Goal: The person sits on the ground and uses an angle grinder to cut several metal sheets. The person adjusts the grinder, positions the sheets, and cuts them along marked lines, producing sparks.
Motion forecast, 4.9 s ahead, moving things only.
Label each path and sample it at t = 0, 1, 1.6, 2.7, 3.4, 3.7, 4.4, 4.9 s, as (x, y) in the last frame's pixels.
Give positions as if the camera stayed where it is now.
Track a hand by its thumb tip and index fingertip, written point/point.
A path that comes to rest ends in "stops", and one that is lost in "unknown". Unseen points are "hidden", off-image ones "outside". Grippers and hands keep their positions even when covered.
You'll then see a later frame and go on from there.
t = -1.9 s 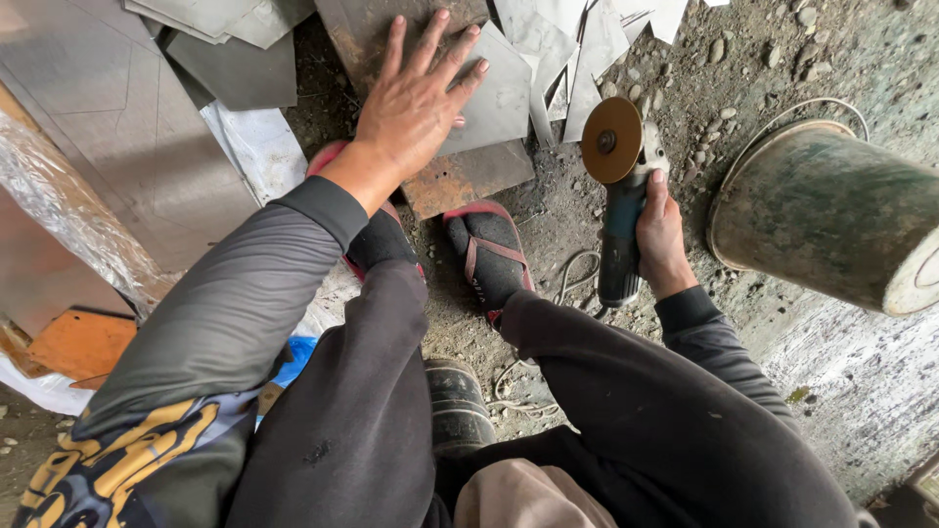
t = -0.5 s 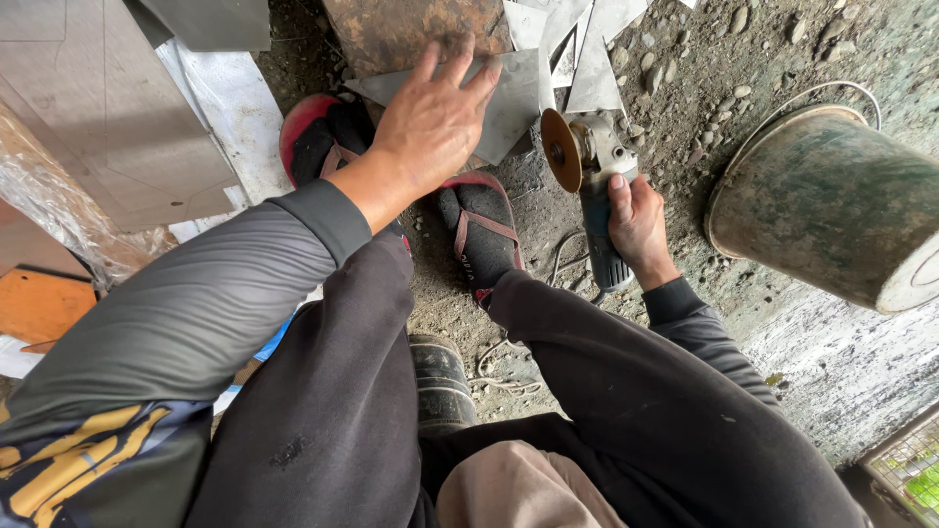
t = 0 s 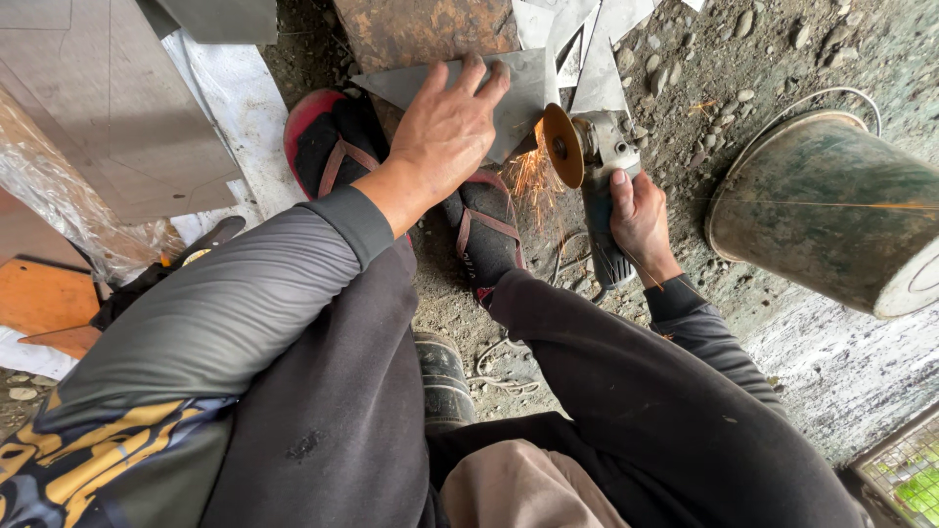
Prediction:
angle grinder: (603, 191) (605, 175) (605, 173) (606, 172) (610, 174) (611, 169) (614, 153) (616, 144)
right hand: (620, 173)/(613, 179) (625, 159)/(622, 182) (626, 153)/(624, 179) (626, 154)/(621, 169) (629, 155)/(623, 175) (631, 148)/(625, 165) (631, 132)/(628, 157) (635, 121)/(630, 148)

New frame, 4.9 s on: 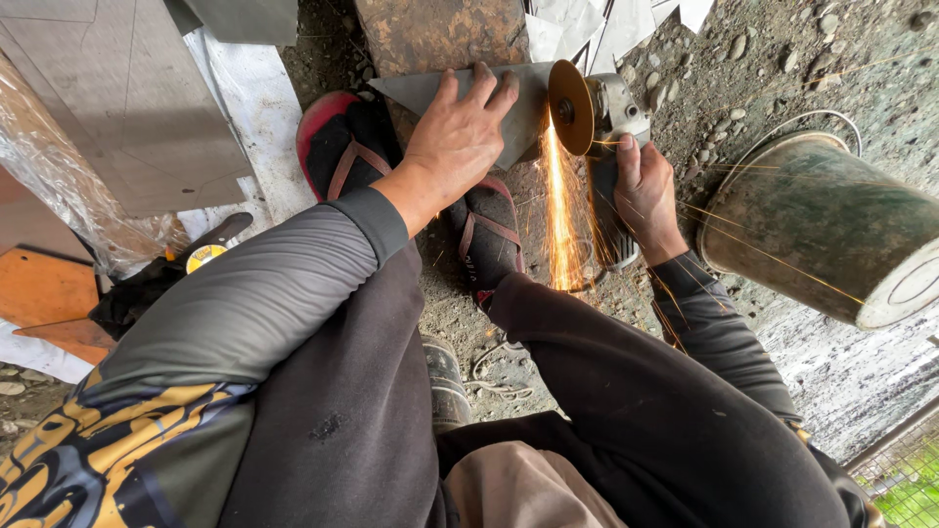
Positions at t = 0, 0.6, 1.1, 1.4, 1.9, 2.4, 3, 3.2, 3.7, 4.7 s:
angle grinder: (609, 158) (605, 178) (606, 171) (603, 173) (601, 170) (601, 165) (600, 163) (600, 160) (602, 156) (601, 152)
right hand: (627, 137)/(622, 163) (623, 156)/(619, 181) (623, 154)/(618, 168) (621, 155)/(619, 179) (619, 151)/(611, 166) (619, 145)/(609, 153) (616, 141)/(615, 161) (617, 143)/(614, 157) (618, 136)/(616, 158) (617, 129)/(612, 154)

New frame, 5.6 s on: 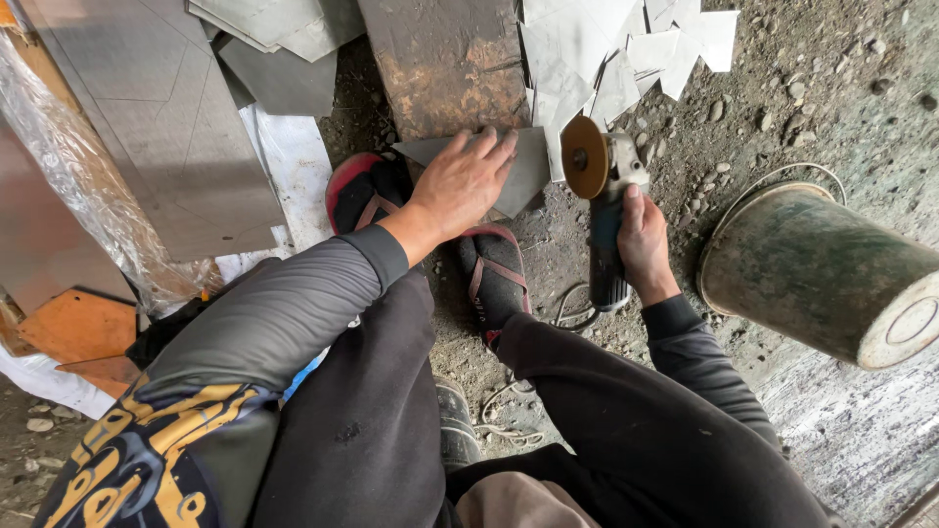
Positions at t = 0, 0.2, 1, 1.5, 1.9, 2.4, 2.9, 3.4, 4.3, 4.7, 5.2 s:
angle grinder: (607, 208) (621, 221) (617, 227) (614, 227) (615, 224) (617, 220) (584, 193) (569, 165) (614, 199) (609, 210) (600, 204)
kite-shaped metal piece: (489, 164) (484, 169) (489, 190) (484, 200) (482, 207) (472, 126) (462, 124) (462, 126) (453, 71) (407, 57) (427, 70)
left hand: (492, 177)/(502, 151) (490, 171)/(509, 133) (498, 176)/(519, 151) (484, 204)/(484, 172) (490, 201)/(483, 186) (482, 109)/(457, 113) (477, 100)/(465, 98) (479, 100)/(467, 96) (435, 79)/(434, 79) (408, 90)/(411, 88) (427, 110)/(438, 110)
right hand: (635, 189)/(614, 204) (658, 203)/(622, 211) (653, 209)/(617, 220) (648, 210)/(613, 223) (650, 210)/(616, 223) (649, 206)/(616, 218) (603, 176)/(590, 190) (589, 139)/(585, 167) (644, 178)/(615, 197) (644, 188)/(613, 204) (632, 183)/(601, 200)

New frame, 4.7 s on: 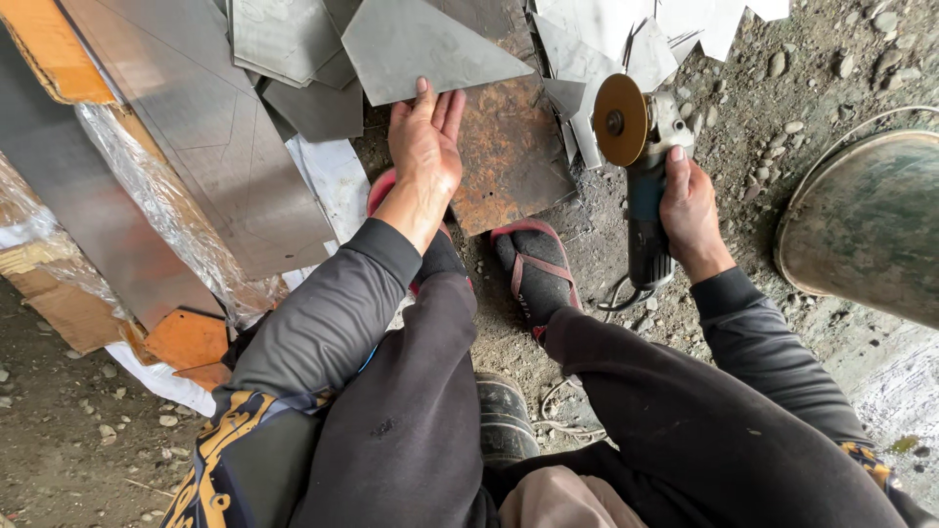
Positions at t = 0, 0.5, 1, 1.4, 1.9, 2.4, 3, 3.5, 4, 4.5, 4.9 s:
angle grinder: (646, 179) (633, 174) (606, 148) (604, 143) (602, 136) (601, 133) (598, 139) (681, 165) (644, 178) (671, 208) (673, 236)
kite-shaped metal piece: (418, 51) (439, 62) (438, 61) (438, 64) (439, 65) (439, 63) (438, 63) (475, 58) (282, 87) (290, 11) (290, 11)
left hand: (422, 83)/(427, 82) (442, 100)/(456, 99) (442, 101)/(455, 102) (445, 100)/(464, 104) (445, 103)/(460, 105) (446, 102)/(460, 107) (447, 101)/(460, 106) (466, 94)/(478, 88) (274, 115)/(285, 118) (358, 90)/(364, 82) (471, 84)/(474, 76)
right hand: (679, 149)/(652, 173) (664, 146)/(638, 169) (629, 119)/(617, 151) (628, 112)/(618, 149) (626, 103)/(617, 143) (623, 104)/(615, 141) (623, 108)/(614, 144) (707, 158)/(699, 140) (687, 148)/(649, 165) (720, 187)/(679, 205) (718, 217)/(676, 226)

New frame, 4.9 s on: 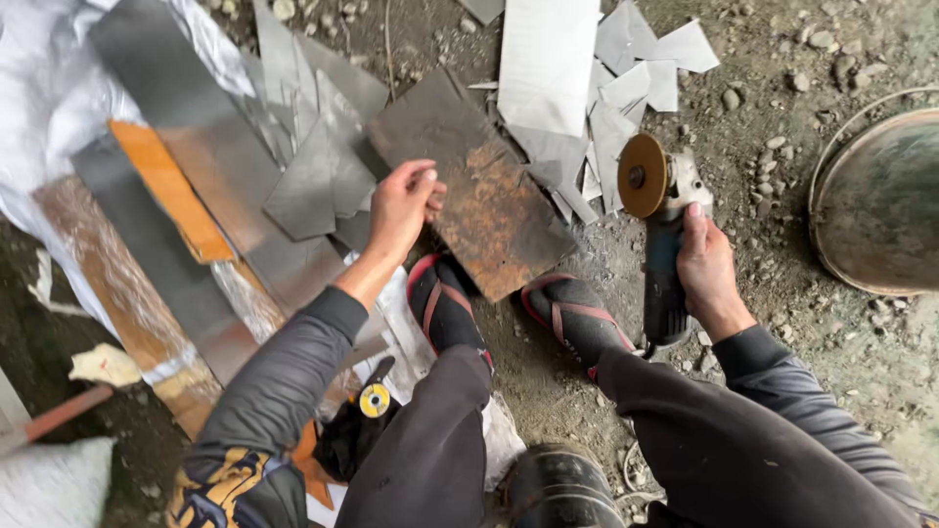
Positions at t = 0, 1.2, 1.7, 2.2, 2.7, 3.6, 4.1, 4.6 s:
angle grinder: (665, 238) (711, 207) (668, 208) (621, 222) (620, 211) (612, 200) stops
long metal sheet with a pointed end: (547, 56) (512, 36) (374, 193) (376, 219) (376, 236) (380, 241) stops
left hand: (430, 174)/(434, 166) outside (336, 223)/(345, 213) (364, 256)/(364, 247) (366, 269)/(368, 261) (373, 273)/(380, 268) (373, 275)/(384, 272) (377, 277)/(388, 273)
right hand: (697, 207)/(668, 227) (754, 188)/(710, 205) (701, 180)/(680, 201) (638, 198)/(627, 208) (628, 182)/(630, 203) (618, 172)/(627, 199) stops

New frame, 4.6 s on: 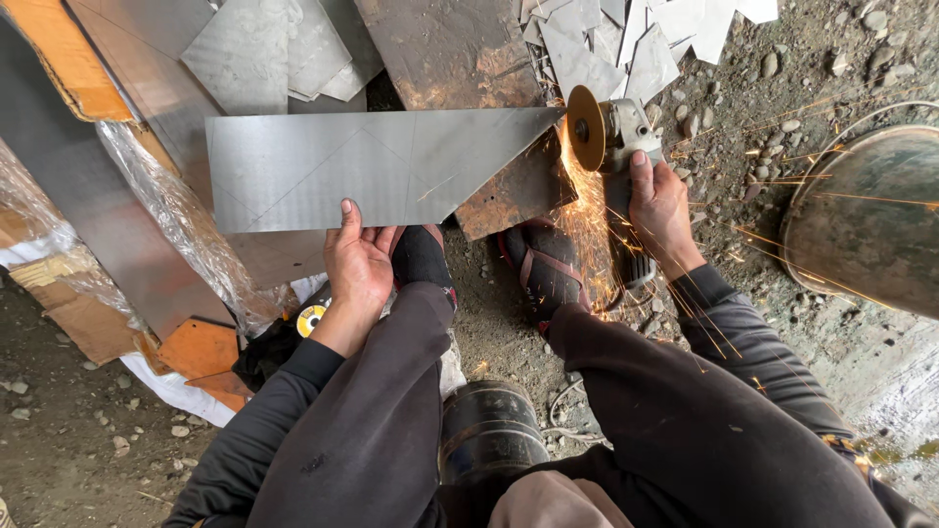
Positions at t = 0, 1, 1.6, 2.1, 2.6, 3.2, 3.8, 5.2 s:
angle grinder: (621, 183) (616, 178) (714, 191) (687, 196) (688, 199) (685, 209) (673, 233) (670, 211)
long metal sheet with a pointed end: (362, 169) (360, 171) (454, 97) (487, 92) (486, 88) (527, 106) (551, 117) (536, 103)
left hand: (343, 204)/(357, 201) (344, 206)/(356, 208) (437, 135)/(441, 157) (469, 140)/(461, 166) (408, 47)/(368, 5) (417, 129)/(354, 42) (439, 193)/(385, 106) (469, 137)/(416, 143)
right hand: (640, 155)/(640, 183) (634, 148)/(636, 173) (761, 174)/(722, 180) (726, 180)/(696, 196) (726, 184)/(697, 197) (724, 193)/(699, 197) (698, 209)/(683, 215) (692, 183)/(682, 193)

